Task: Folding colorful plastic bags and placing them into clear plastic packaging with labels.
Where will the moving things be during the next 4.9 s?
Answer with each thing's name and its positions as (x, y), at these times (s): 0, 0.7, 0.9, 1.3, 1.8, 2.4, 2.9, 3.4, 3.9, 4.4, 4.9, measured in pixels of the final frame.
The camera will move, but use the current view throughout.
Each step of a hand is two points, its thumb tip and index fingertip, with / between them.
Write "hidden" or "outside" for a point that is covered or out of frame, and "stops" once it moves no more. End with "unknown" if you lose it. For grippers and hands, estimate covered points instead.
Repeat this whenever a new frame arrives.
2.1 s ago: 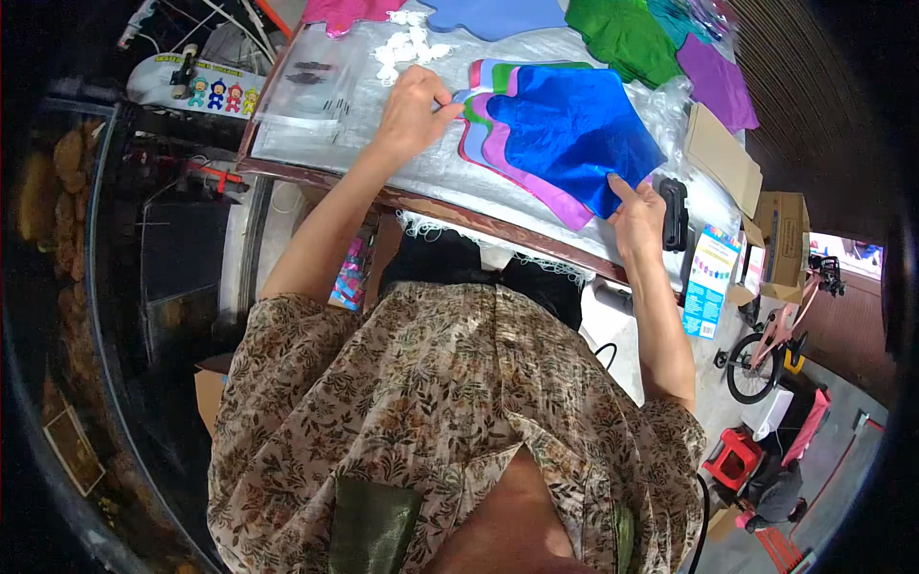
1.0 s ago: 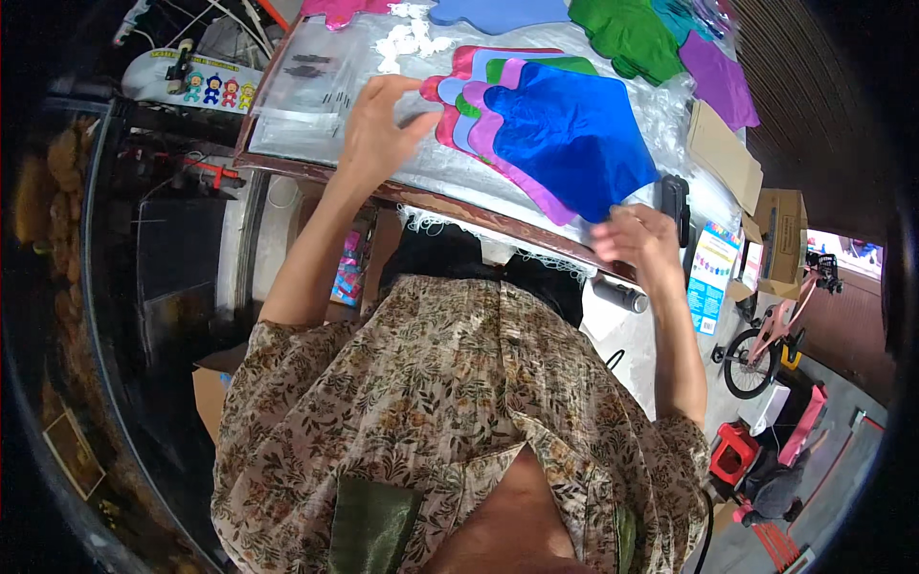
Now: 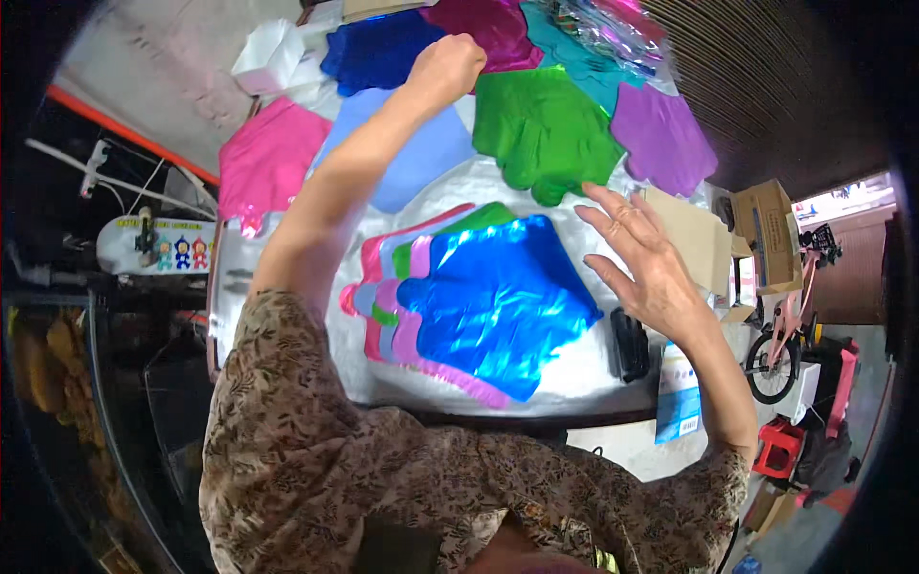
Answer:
stack of colorful foil sheets: (477, 304) (477, 304) (477, 304) (477, 304) (477, 304) (477, 304) (477, 304) (477, 304) (477, 304) (477, 304) (404, 285)
magenta foil sheet: (495, 32) (473, 31) (479, 29) (492, 38) (506, 51) (484, 50) (480, 48) (501, 83) (554, 193) (527, 274) (513, 301)
left hand: (482, 64)/(481, 58) (496, 43)/(497, 45) (498, 45)/(499, 46) (495, 49)/(489, 43) (498, 47)/(494, 50) (481, 27)/(484, 30) (499, 15)/(500, 15) outside (456, 185)/(489, 198) (380, 340)/(391, 330) (467, 371)/(467, 349)
right hand: (596, 260)/(587, 210) (627, 218)/(612, 189) (637, 214)/(623, 193) (630, 193)/(616, 167) (527, 59)/(523, 37) (513, 68)/(506, 54) (487, 63)/(488, 56) (505, 59)/(503, 42) (639, 115)/(599, 107) (569, 298)/(567, 284) (571, 351)/(572, 349)

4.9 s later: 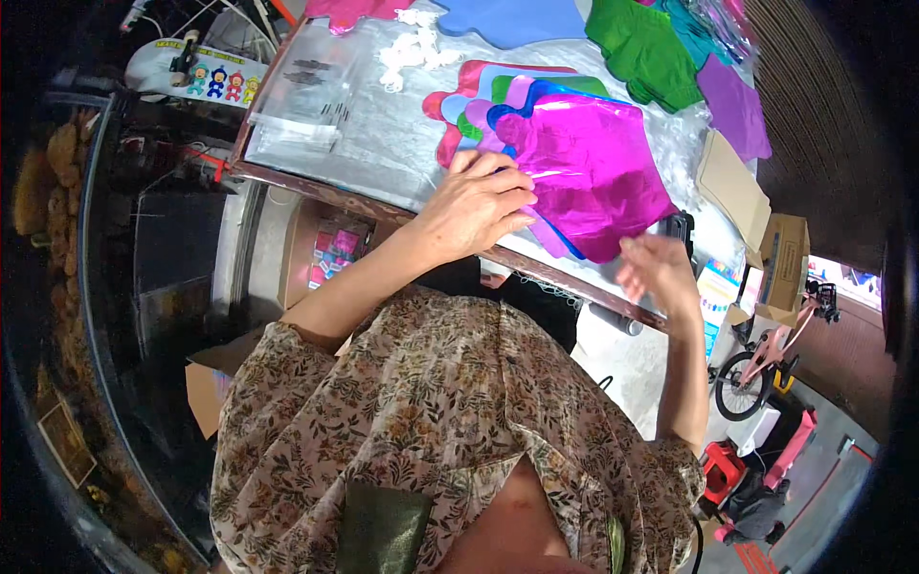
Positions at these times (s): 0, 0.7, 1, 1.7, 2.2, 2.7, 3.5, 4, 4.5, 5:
stack of colorful foil sheets: (481, 122) (633, 78) stops
teal foil sheet: (689, 29) (689, 29) (689, 29) (689, 29) (695, 39) (698, 46) (689, 40) (691, 39) (687, 38) (689, 30)
left hand: (524, 223)/(530, 200) (542, 127)/(542, 114) (654, 16)/(652, 10) (656, 8)/(652, 6) (660, 16)/(657, 14) (677, 29)/(673, 25) (676, 19)/(665, 18) (679, 33)/(669, 17) (680, 33)/(670, 23) (691, 15)/(693, 16)
right hand: (624, 241)/(621, 244) (658, 229)/(671, 187) (726, 223)/(735, 192) (747, 230)/(751, 210) (745, 235)/(750, 217) (740, 234)/(745, 212) (721, 85)/(725, 65) (685, 50)/(688, 43) (692, 42)/(696, 39) (670, 34)/(672, 24)

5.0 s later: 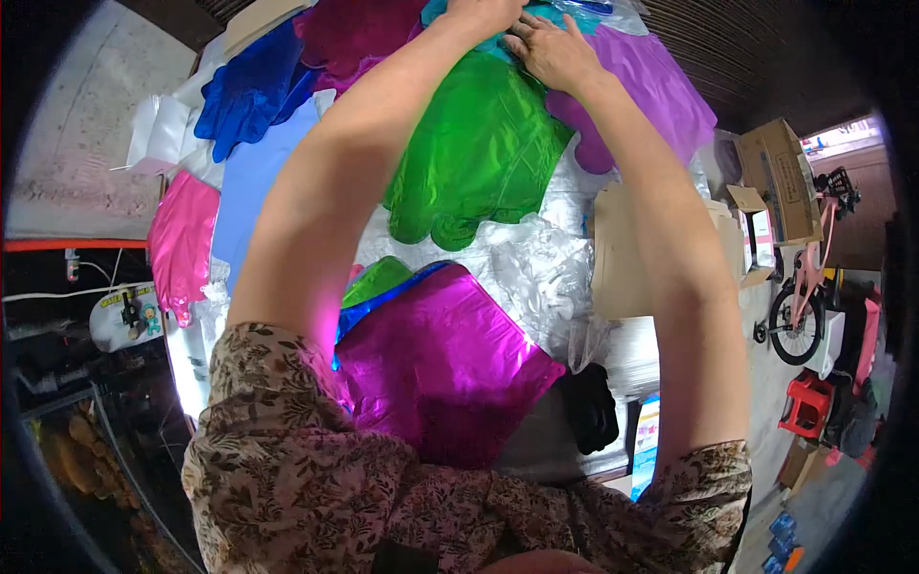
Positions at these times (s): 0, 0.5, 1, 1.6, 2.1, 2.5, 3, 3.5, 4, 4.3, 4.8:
stack of colorful foil sheets: (373, 291) (373, 291) (373, 291) (373, 291) (373, 291) (336, 382) (363, 337) (396, 351) (401, 350) (386, 352) (382, 348)
magenta foil sheet: (448, 366) (448, 366) (448, 366) (448, 366) (448, 366) (448, 366) (390, 298) (352, 310) (463, 316) (431, 306) hidden
teal foil sheet: (510, 29) outside (402, 543) (487, 327) (494, 320) (484, 333) (492, 321) (453, 337) (392, 356) (387, 358) (380, 350)
right hand: (507, 41)/(506, 22) (514, 42)/(518, 25) (724, 235)/(582, 217) (536, 353)/(543, 332) (542, 349)/(548, 324) (534, 365)/(539, 342) (551, 355)/(565, 345) (522, 364)/(554, 339) (518, 313)/(543, 264) (498, 329)/(501, 270) (513, 337)/(495, 279)

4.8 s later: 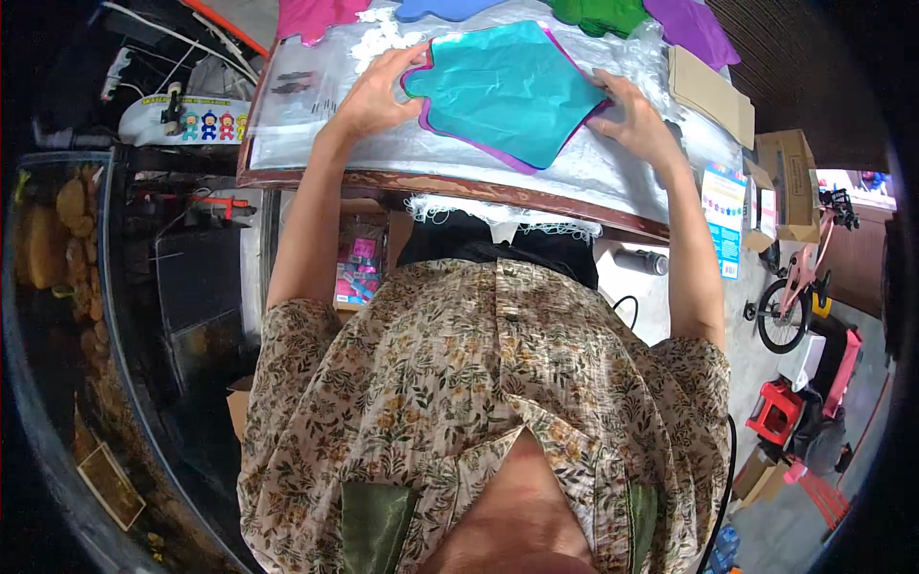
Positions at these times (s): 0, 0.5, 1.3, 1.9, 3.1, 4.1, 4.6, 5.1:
left hand: (417, 101)/(426, 46) (417, 99)/(430, 57) (413, 98)/(421, 62) (416, 77)/(403, 65) (422, 79)/(423, 71) (454, 145)/(434, 110) (449, 145)/(429, 106) (451, 144)/(429, 105)
right hand: (601, 122)/(600, 70) (604, 112)/(595, 71) (604, 113)/(595, 77) (601, 114)/(588, 89) (605, 110)/(594, 79) (596, 71)/(587, 67) (605, 101)/(597, 82) (611, 107)/(601, 81)

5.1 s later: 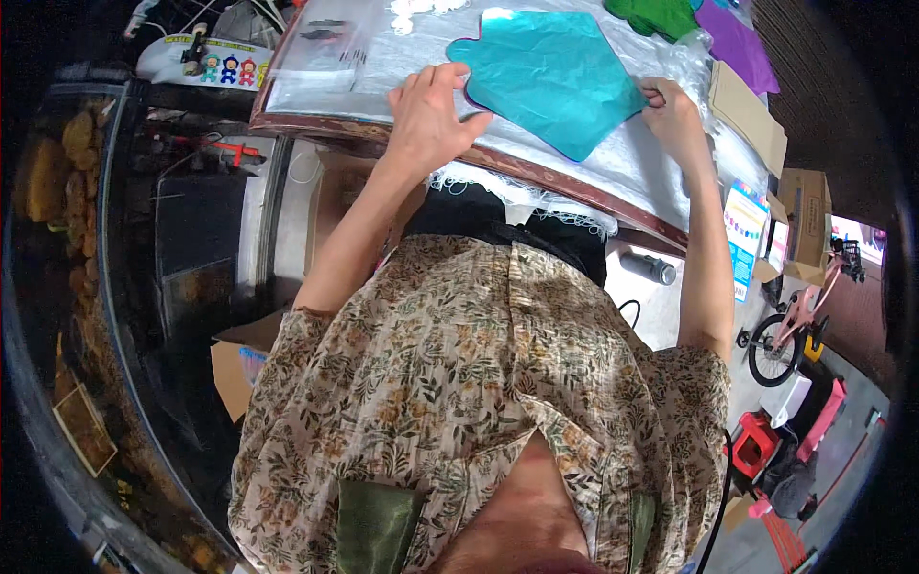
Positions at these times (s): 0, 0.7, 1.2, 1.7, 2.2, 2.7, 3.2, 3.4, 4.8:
teal foil sheet: (546, 82) (551, 81) (549, 79) (549, 80) (549, 81) (546, 83) (545, 79) (547, 80) (556, 63)
left hand: (484, 114)/(467, 71) (473, 101)/(470, 81) (471, 102)/(470, 79) (472, 103)/(471, 79) (470, 101)/(470, 77) (492, 56)/(468, 36) (475, 50)/(457, 34) (461, 66)/(458, 50) (477, 90)/(476, 71)
right hand: (650, 108)/(644, 81) (652, 112)/(646, 84) (646, 117)/(643, 85) (641, 118)/(635, 81) (624, 137)/(602, 115) (623, 138)/(601, 115) (624, 137)/(603, 113) (632, 137)/(608, 116) (621, 137)/(612, 120)

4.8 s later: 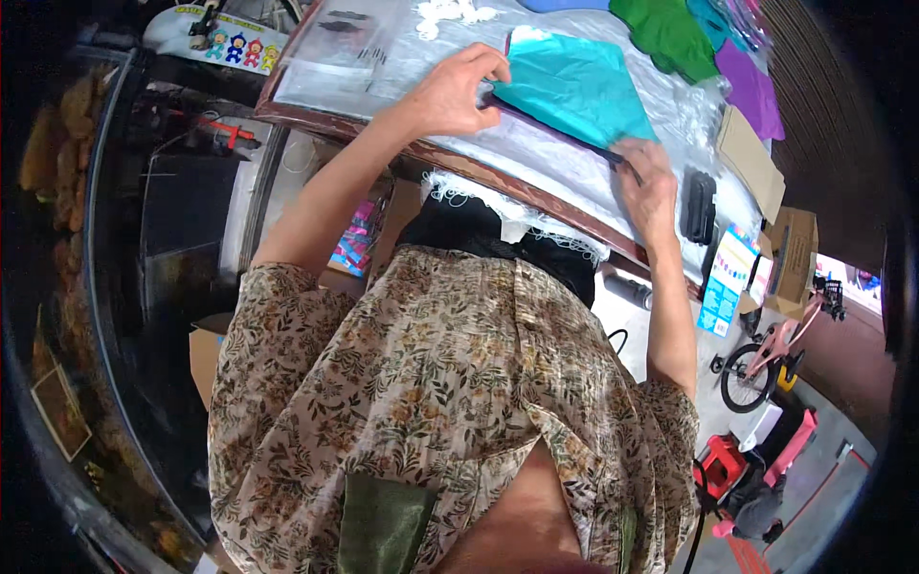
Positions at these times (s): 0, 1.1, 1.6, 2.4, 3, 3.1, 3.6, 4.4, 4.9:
teal foil sheet: (573, 89) (568, 62) (570, 72) (574, 74) (578, 73) (574, 71) (567, 71) (567, 72) (523, 61)
left hand: (492, 105)/(494, 86) (503, 82)/(482, 85) (499, 87)/(479, 90) (493, 85)/(482, 83) (552, 107)/(552, 97) (566, 121)/(564, 107) stops
right hand: (625, 167)/(618, 150) (615, 141)/(622, 149) (606, 154)/(619, 167) (560, 178)/(586, 129) unknown

